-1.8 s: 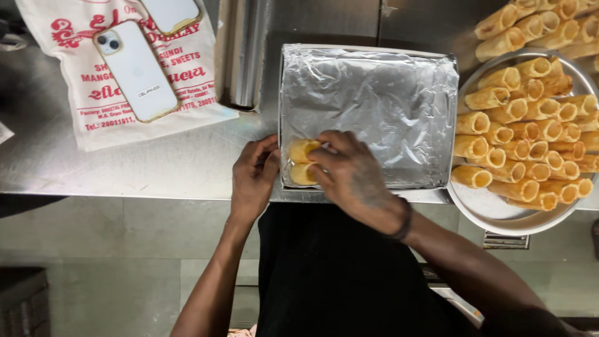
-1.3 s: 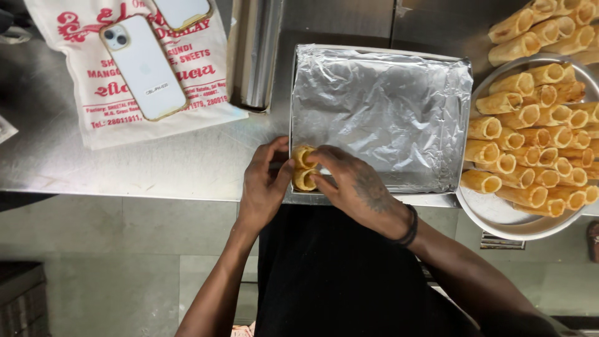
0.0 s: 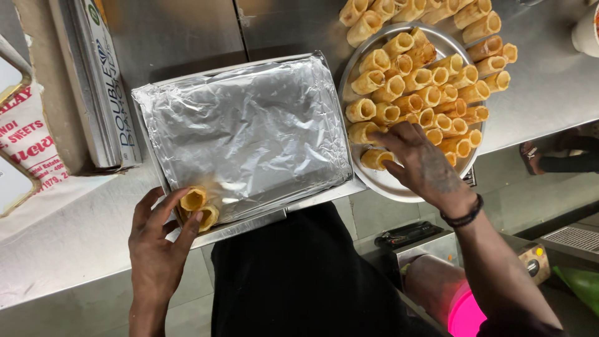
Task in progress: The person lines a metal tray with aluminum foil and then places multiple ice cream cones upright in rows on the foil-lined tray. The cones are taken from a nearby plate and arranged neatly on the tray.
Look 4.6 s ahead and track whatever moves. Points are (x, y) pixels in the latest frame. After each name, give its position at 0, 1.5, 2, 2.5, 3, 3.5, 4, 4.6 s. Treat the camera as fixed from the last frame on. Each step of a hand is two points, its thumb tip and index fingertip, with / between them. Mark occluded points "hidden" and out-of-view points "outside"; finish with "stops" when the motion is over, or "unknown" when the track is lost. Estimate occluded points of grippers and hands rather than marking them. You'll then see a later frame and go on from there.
pair of golden cones: (372, 146) (191, 160) (186, 158) (180, 163) stops
pair of golden cones: hidden (371, 124) (371, 124) (371, 124) (371, 124) (361, 122) (218, 100) (165, 115)
left hand: (201, 214)/(186, 188) (188, 191)/(168, 167) (186, 185)/(169, 162) (173, 202)/(160, 181) (165, 223)/(161, 206) (169, 237)/(164, 223) (164, 230)/(161, 213) (148, 237)/(148, 220)
right hand: (386, 165)/(374, 134) (213, 158)/(201, 136) (196, 157)/(196, 150) (341, 105)/(334, 91) (385, 138)/(384, 127) (376, 129)/(370, 114) (243, 102)/(233, 86) (191, 120)/(185, 107)

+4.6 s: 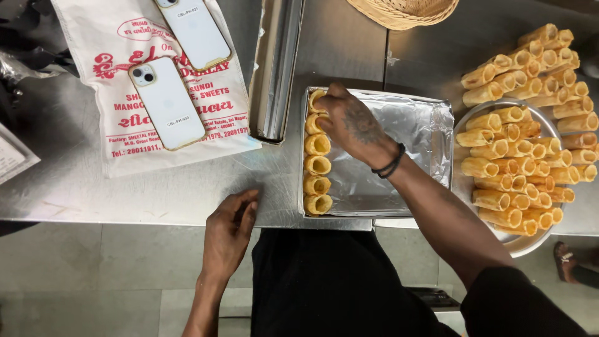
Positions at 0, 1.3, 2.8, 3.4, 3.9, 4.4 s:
pair of golden cones: (496, 208) (486, 206) (356, 187) (337, 188) (333, 192) (339, 192)
left hand: (254, 206)/(254, 192) (270, 181)/(261, 159) (296, 180)/(290, 156) (298, 182)/(292, 155) (297, 182)/(291, 155) (322, 201)/(319, 173)
right hand: (319, 123)/(320, 111) (486, 202)/(488, 187) (361, 199)/(360, 188) (339, 196)/(338, 183) (335, 199)/(337, 190) (444, 189)/(449, 173)

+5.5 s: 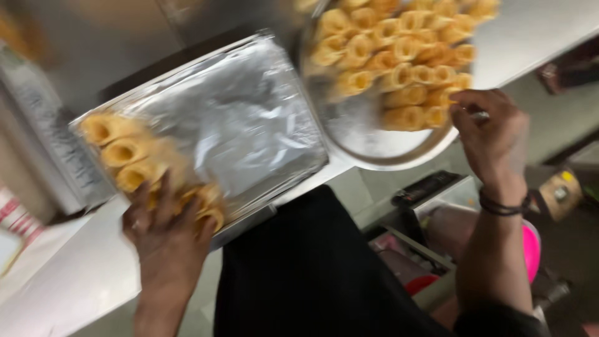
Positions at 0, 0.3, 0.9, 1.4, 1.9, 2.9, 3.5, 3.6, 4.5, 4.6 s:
pair of golden cones: hidden (439, 110) (422, 128) (184, 156) (173, 172) stops
pair of golden cones: hidden hidden hidden hidden hidden (354, 74) (227, 92) (183, 105) (140, 126) (140, 126)
left hand: (212, 223)/(198, 200) (163, 221)/(148, 201) (130, 232)/(111, 212) (146, 232)/(128, 214) (154, 233)/(139, 215) (137, 217)/(123, 199) (135, 224)/(120, 207) (136, 224)/(121, 208) (158, 203)/(150, 189) (153, 203)/(140, 190)
right hand: (455, 108)/(458, 100) (443, 110)/(454, 108) (435, 131)/(444, 122) (214, 151)/(205, 139) (197, 164)/(172, 143) (370, 71)/(375, 72) (261, 83)/(248, 68) (212, 96)/(203, 85) (210, 112)/(192, 86) (291, 82)/(284, 61)

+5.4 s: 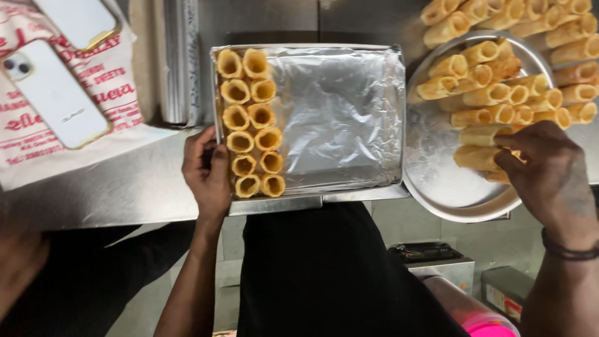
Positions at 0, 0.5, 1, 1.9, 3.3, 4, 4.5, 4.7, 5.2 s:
pair of golden cones: (481, 147) (298, 167) (295, 171) stops
pair of golden cones: (482, 117) (482, 117) (482, 117) (477, 137) (295, 126) stops
pair of golden cones: (443, 77) (443, 77) (443, 77) (443, 77) (443, 77) (443, 77) (435, 80) (455, 69) (291, 74)
right hand: (500, 155)/(501, 140) (304, 175)/(306, 167) (295, 185)/(293, 173) (489, 129)/(498, 142) (312, 110)/(311, 103) (298, 109)/(293, 98) (442, 79)/(449, 74) (470, 70)/(474, 69) (299, 75)/(302, 58)

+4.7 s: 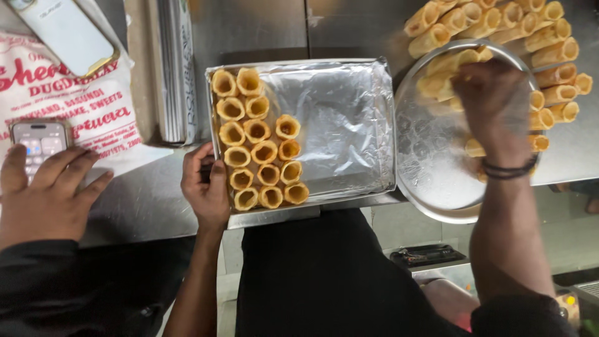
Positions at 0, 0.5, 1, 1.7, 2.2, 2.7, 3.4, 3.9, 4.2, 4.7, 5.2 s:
pair of golden cones: (440, 77) (283, 89) (280, 94) stops
pair of golden cones: hidden (461, 94) (461, 94) (461, 94) (461, 94) (461, 94) (450, 96) (379, 136) (320, 172) (317, 177) (320, 177)
left hand: (220, 160)/(214, 145) (227, 159)/(218, 142) (227, 159)/(219, 141) (224, 159)/(217, 142) (224, 159)/(217, 142) (216, 162)/(211, 147) (216, 161)/(210, 145) (220, 160)/(214, 143) (223, 159)/(216, 142) (212, 164)/(206, 149) (196, 168)/(192, 152)
right hand: (454, 78)/(458, 76) (292, 90)/(293, 73) (289, 95)/(286, 84) (284, 97)/(282, 91) (286, 93)/(287, 89) (359, 77)/(356, 62) (465, 99)/(471, 101) (399, 149)/(399, 132) (336, 176)/(334, 170) (325, 186)/(316, 168) (521, 179)/(520, 154)

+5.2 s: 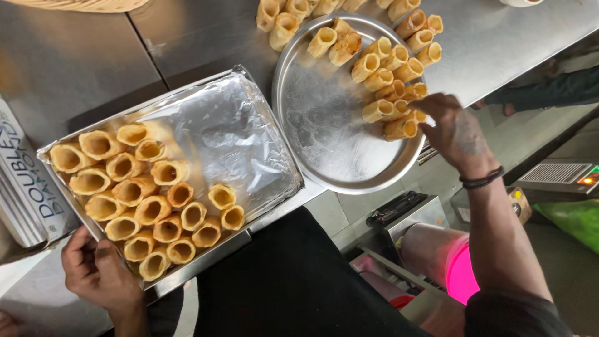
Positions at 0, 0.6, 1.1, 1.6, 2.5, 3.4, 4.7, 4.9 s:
pair of golden cones: (389, 120) (377, 121) (332, 114) (201, 165) (209, 158) (202, 162) stops
pair of golden cones: hidden hidden (371, 73) (371, 73) (371, 73) (371, 73) (239, 103) (198, 110)
left hand: (103, 247)/(90, 232) (102, 243)/(94, 230) (118, 232)/(104, 219) (124, 227)/(109, 214) (124, 227)/(110, 213) (121, 235)/(106, 221) (121, 229)/(106, 214) (126, 227)/(112, 212)
right hand: (420, 126)/(410, 104) (391, 125)/(388, 109) (360, 114)/(351, 98) (216, 161)/(209, 151) (234, 167)/(217, 131) (271, 160)/(263, 148) (257, 102)/(254, 89) (206, 110)/(200, 95)

